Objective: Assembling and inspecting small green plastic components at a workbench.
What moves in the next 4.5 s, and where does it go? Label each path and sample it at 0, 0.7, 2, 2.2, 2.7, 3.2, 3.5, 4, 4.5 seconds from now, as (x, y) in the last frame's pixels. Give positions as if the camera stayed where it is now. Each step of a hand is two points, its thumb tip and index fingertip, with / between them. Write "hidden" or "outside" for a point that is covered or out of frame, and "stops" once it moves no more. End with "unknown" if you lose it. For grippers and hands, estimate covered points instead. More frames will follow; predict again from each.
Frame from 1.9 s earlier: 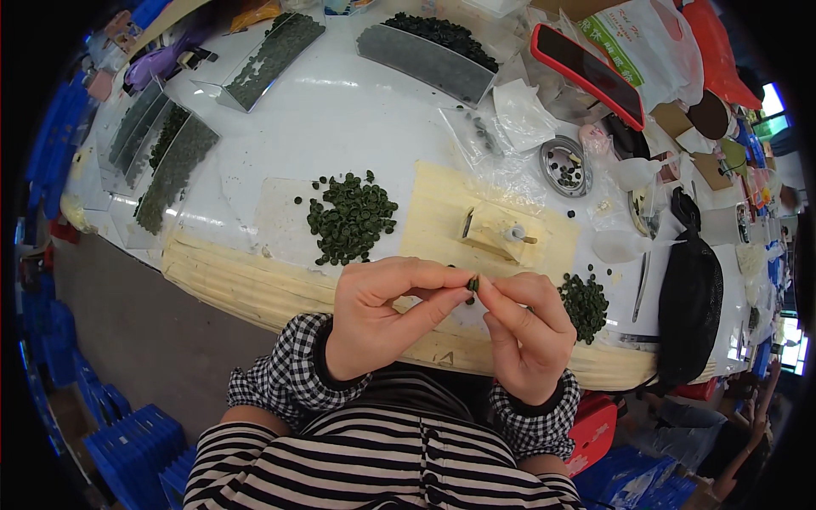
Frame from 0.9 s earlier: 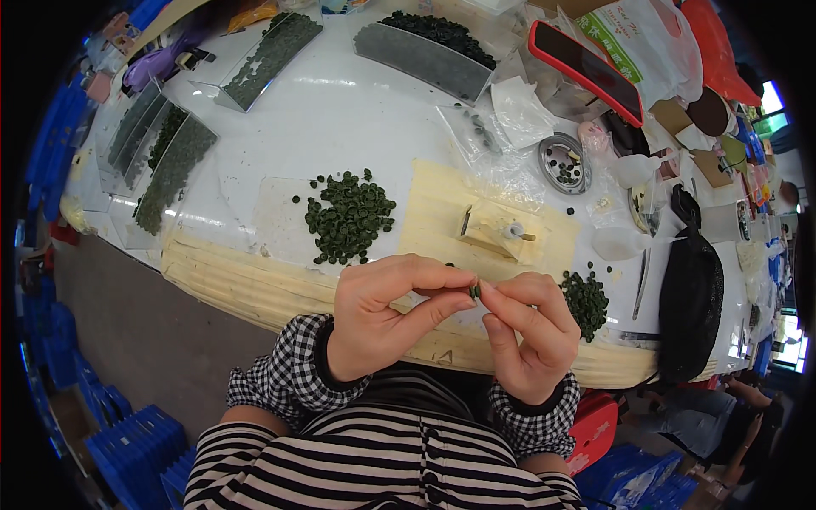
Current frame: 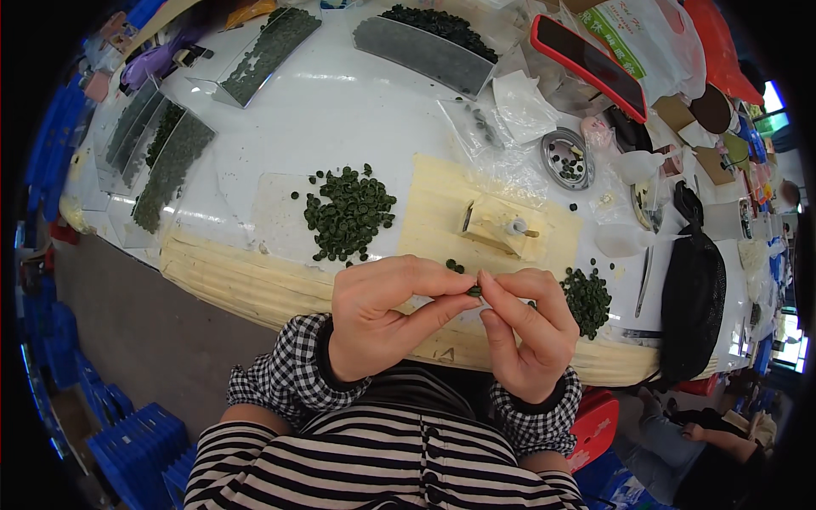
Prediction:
small green button piece: (474, 291) (434, 288) hidden hidden hidden hidden hidden hidden hidden
small green button piece: hidden hidden hidden hidden (507, 302) (505, 295) (486, 292) (478, 286) (476, 286)
left hand: (465, 302)/(464, 279) (426, 296)/(426, 283) (352, 282)/(350, 268) (353, 275)/(352, 268) (459, 301)/(467, 283) (455, 296)/(471, 269) stops
right hand: (479, 309)/(480, 277) (533, 309)/(541, 298) (523, 306)/(523, 288) (523, 309)/(523, 290) (508, 312)/(500, 279) (506, 307)/(500, 283) (481, 304)/(490, 289) (479, 299)/(488, 280) (475, 303)/(481, 280)

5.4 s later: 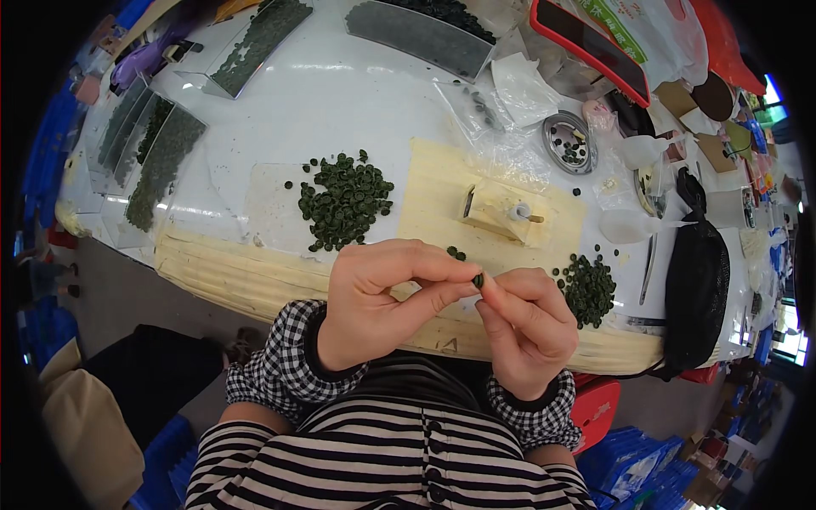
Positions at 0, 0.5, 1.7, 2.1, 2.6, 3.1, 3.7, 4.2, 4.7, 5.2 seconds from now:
small green button piece: (477, 280) (476, 277) (476, 276) (476, 276) (472, 274) (464, 253) (468, 260) (461, 252) (472, 262) (475, 264)
glue needle with brass handle: (534, 218) (534, 218) (534, 218) (534, 218) (534, 218) (543, 219) (509, 258) (552, 228) (534, 220) (534, 220)
left hand: (456, 289)/(469, 271) (458, 286)/(469, 265) (457, 288)/(470, 264) (458, 287)/(470, 265) (456, 283)/(473, 260) (440, 254)/(464, 243) (450, 262)/(471, 250) (447, 262)/(461, 237) (455, 272)/(467, 248) (460, 275)/(469, 248)
right hand: (475, 304)/(481, 276) (475, 299)/(481, 274) (478, 297)/(482, 271) (477, 297)/(480, 271) (497, 289)/(510, 260) (550, 234)/(564, 218) (531, 255)/(537, 240) (565, 234)/(578, 229) (542, 247)/(557, 223) (479, 295)/(483, 262)

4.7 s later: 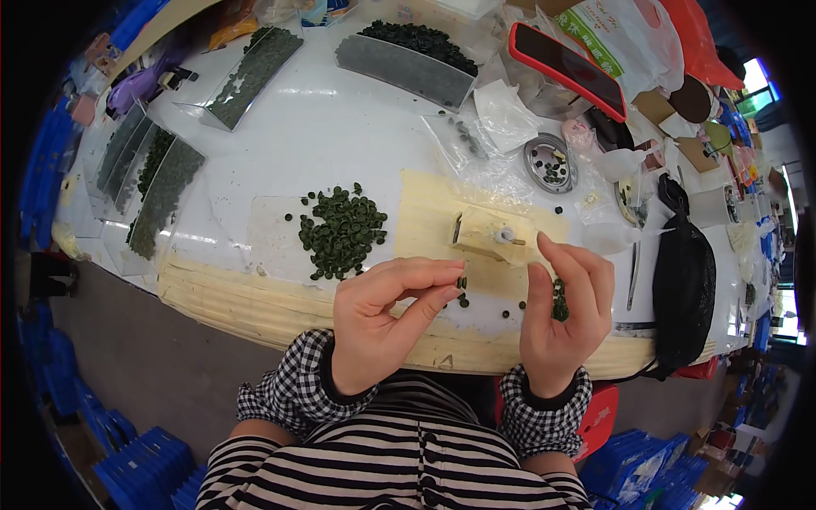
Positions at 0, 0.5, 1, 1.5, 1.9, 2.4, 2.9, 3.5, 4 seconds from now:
right hand: (526, 265)/(538, 242) (470, 313)/(471, 283) (467, 314)/(469, 285) (469, 321)/(468, 290) stops

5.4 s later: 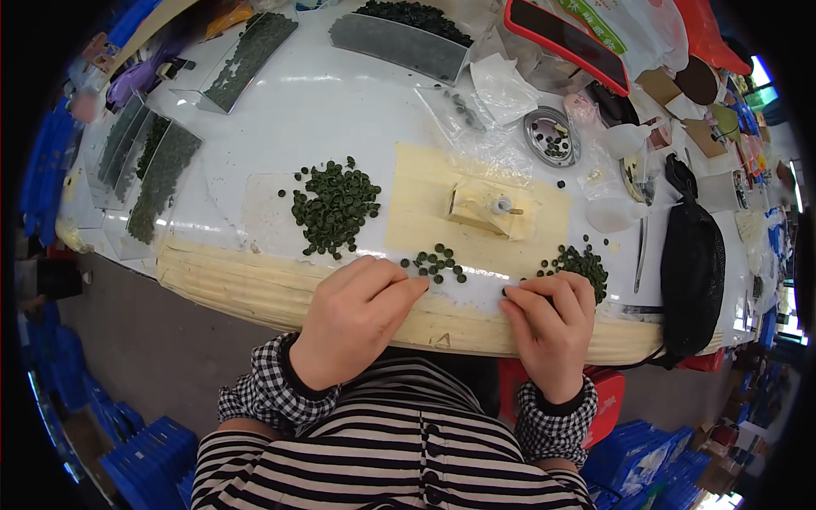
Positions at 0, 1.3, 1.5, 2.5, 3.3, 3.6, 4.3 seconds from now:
small green button piece: (505, 292) (485, 282) (482, 281) (464, 278) (457, 273) stops
left hand: (411, 295)/(421, 280) (422, 304)/(426, 289) (447, 301)/(448, 282) (442, 284)/(459, 265) (438, 289)/(450, 259) stops
right hand: (513, 303)/(519, 293) (486, 291)/(495, 280) (480, 292)/(492, 280) (466, 287)/(474, 275) (460, 293)/(462, 269) stops

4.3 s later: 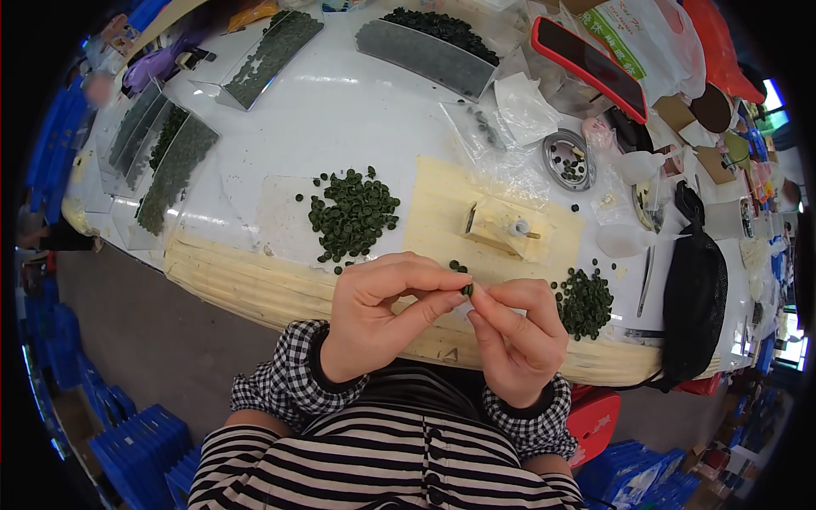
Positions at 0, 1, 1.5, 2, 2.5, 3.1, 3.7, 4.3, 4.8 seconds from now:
small green button piece: (465, 291) (464, 292) (466, 290) (458, 271) (454, 279) (457, 279) (453, 274) (452, 271) (458, 270)
glue needle with brass handle: (532, 235) (532, 235) (532, 235) (532, 235) (515, 274) (493, 274) (529, 228) (527, 236) (527, 236)
left hand: (452, 300)/(462, 278) (450, 299)/(458, 283) (448, 299)/(459, 280) (441, 279)/(453, 264) (433, 276)/(451, 268) (438, 274)/(455, 269) (437, 283)/(448, 262) (434, 282)/(444, 257) (440, 284)/(453, 261)
right hand: (468, 313)/(473, 288) (466, 313)/(469, 291) (468, 313)/(471, 288) (536, 263)/(549, 243) (546, 273)/(555, 259) (520, 270)/(519, 257) (535, 234)/(546, 226) (466, 305)/(467, 268) (466, 302)/(468, 267)

